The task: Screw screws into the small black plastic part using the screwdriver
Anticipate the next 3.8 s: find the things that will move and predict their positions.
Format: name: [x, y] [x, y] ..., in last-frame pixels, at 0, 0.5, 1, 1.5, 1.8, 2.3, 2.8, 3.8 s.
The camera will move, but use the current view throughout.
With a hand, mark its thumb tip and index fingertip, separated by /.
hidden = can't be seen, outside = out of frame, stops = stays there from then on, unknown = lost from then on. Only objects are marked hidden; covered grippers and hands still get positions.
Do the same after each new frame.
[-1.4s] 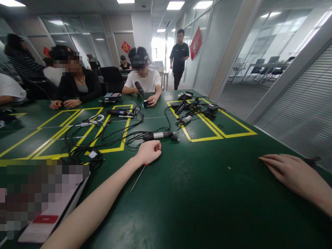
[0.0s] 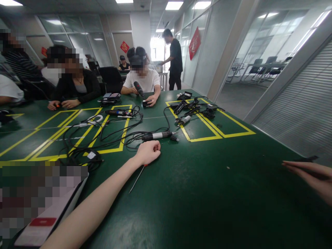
small black plastic part: [308, 160] [302, 163] [296, 164] [296, 164] [295, 163] [298, 163] stops

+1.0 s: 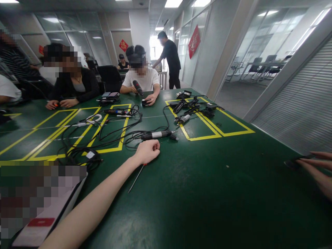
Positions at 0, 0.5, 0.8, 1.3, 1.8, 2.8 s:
right hand: [301, 163]/[304, 166] [290, 159]/[293, 162] [293, 161]/[296, 163] [294, 164]/[296, 165] [298, 165]/[301, 166] [300, 168]/[299, 164]

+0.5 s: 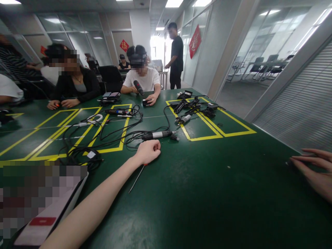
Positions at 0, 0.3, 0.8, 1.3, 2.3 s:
right hand: [291, 158]/[294, 162] [293, 160]/[297, 163] [295, 164]/[297, 165] [299, 164]/[301, 166] [300, 168]/[300, 164]

